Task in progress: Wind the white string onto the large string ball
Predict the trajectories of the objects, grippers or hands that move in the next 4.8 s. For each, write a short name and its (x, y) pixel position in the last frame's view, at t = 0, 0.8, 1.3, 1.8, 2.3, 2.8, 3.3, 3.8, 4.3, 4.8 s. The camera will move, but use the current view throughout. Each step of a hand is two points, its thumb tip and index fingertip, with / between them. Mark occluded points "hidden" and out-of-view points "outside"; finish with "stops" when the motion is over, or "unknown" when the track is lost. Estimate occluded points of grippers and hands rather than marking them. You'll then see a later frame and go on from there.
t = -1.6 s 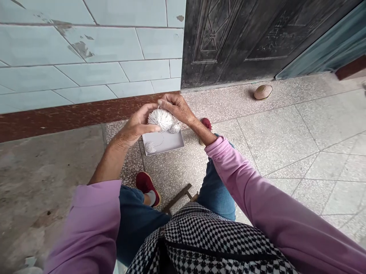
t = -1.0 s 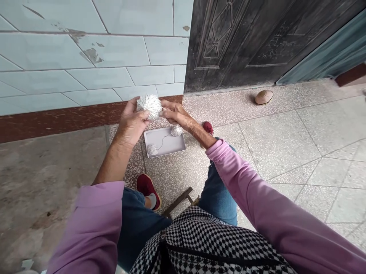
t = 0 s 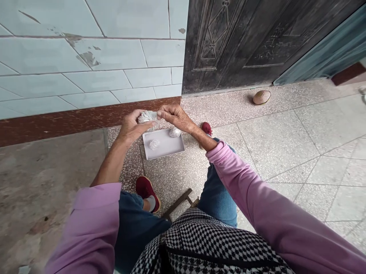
large white string ball: (146, 117) (142, 112) (165, 125) (144, 109) (139, 110) (159, 126) (151, 115) (145, 112) (161, 124) (149, 113)
left hand: (157, 123)/(150, 114) (146, 111)/(138, 104) (166, 126)/(164, 120) (144, 110)/(141, 105) (144, 107)/(132, 103) (164, 124)/(159, 119) (148, 114)/(151, 108) (150, 111)/(138, 104) (162, 124)/(160, 117) (144, 109)/(146, 105)
right hand: (148, 112)/(159, 121) (143, 122)/(157, 130) (155, 103)/(171, 114) (148, 117)/(160, 125) (146, 126)/(156, 133) (149, 109)/(168, 118) (156, 111)/(166, 118) (148, 126)/(157, 132) (155, 105)/(171, 114) (149, 110)/(163, 120)

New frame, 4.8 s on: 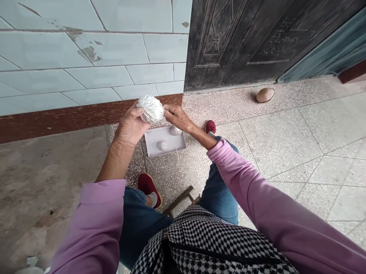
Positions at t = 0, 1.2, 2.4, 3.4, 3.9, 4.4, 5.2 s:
large white string ball: (150, 110) (162, 120) (148, 110) (154, 111) (144, 109) stops
left hand: (146, 106)/(147, 101) (165, 123)/(160, 111) (156, 113)/(147, 103) (154, 107)/(152, 105) (154, 109)/(137, 103) unknown
right hand: (150, 107)/(165, 117) (158, 102)/(168, 112) (150, 109)/(161, 118) (157, 105)/(165, 112) (141, 124)/(155, 131) (156, 99)/(170, 111) (147, 121)/(157, 128)

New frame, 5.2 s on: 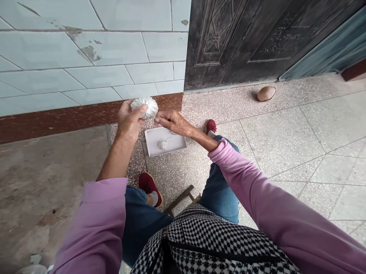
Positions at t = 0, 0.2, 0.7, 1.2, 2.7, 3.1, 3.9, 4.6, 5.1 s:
large white string ball: (145, 108) (150, 109) (167, 124) (152, 108) (157, 112) (147, 107) (164, 121) (147, 106) (153, 111)
left hand: (149, 104)/(138, 101) (160, 111)/(148, 106) (169, 122)/(168, 115) (151, 107)/(153, 102) (152, 108)/(157, 105) (147, 106)/(143, 99) (169, 123)/(166, 115) (143, 103)/(142, 96) (161, 119)/(148, 106)
right hand: (147, 120)/(158, 127) (151, 108)/(161, 118) (156, 102)/(172, 110) (159, 110)/(165, 116) (153, 103)/(169, 111) (151, 114)/(161, 122) (154, 107)/(166, 114) (152, 109)/(163, 118) (152, 107)/(164, 118)

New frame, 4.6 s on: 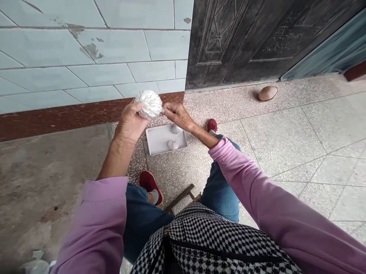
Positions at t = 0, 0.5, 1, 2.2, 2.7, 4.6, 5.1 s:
large white string ball: (149, 104) (154, 109) (164, 116) (167, 119) (148, 104) (38, 94) (26, 99)
left hand: (144, 101)/(143, 94) (162, 118)/(149, 105) (162, 120)/(162, 105) (168, 124)/(164, 109) (144, 106)/(142, 92) (4, 87)/(42, 90) outside/(46, 97)
right hand: (153, 107)/(164, 116) (153, 106)/(166, 116) (153, 102)/(171, 109) (158, 98)/(172, 108) (157, 104)/(165, 113) (190, 129)/(191, 123) (191, 118)/(194, 116)

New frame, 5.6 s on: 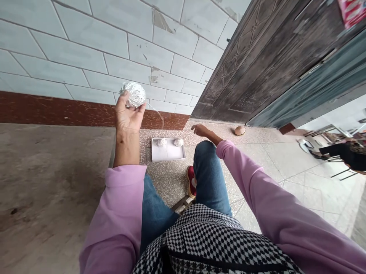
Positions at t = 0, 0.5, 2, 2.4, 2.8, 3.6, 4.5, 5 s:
large white string ball: (133, 94) (160, 102) (164, 111) (174, 129) (172, 117) (176, 129) (163, 117) (178, 125)
left hand: (130, 90)/(131, 91) (163, 100)/(154, 99) (170, 114)/(157, 106) (177, 129)/(171, 124) (173, 117)/(169, 114) (179, 129)/(173, 125) (167, 121)/(156, 113) (179, 124)/(173, 122)
right hand: (193, 130)/(189, 130) (155, 113)/(159, 114) (167, 125)/(169, 130) (172, 120)/(176, 124) (171, 123)/(175, 129) (172, 121)/(180, 125) (169, 127)/(172, 131) (174, 113)/(180, 122)

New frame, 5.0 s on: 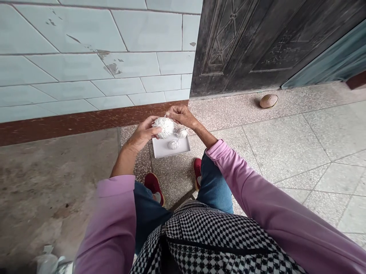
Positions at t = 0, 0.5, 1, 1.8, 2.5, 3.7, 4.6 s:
large white string ball: (164, 127) (147, 116) (162, 127) (148, 117) (165, 128) (162, 124) (155, 121)
left hand: (163, 129)/(160, 121) (151, 120)/(141, 111) (166, 135)/(160, 122) (153, 120)/(142, 112) (166, 132)/(164, 121) (163, 128)/(158, 116) (163, 128)/(150, 117)
right hand: (158, 110)/(170, 118) (159, 127)/(162, 132) (156, 116)/(170, 120) (158, 128)/(164, 132) (155, 113)/(170, 119) (156, 109)/(171, 116) (156, 121)/(165, 127)

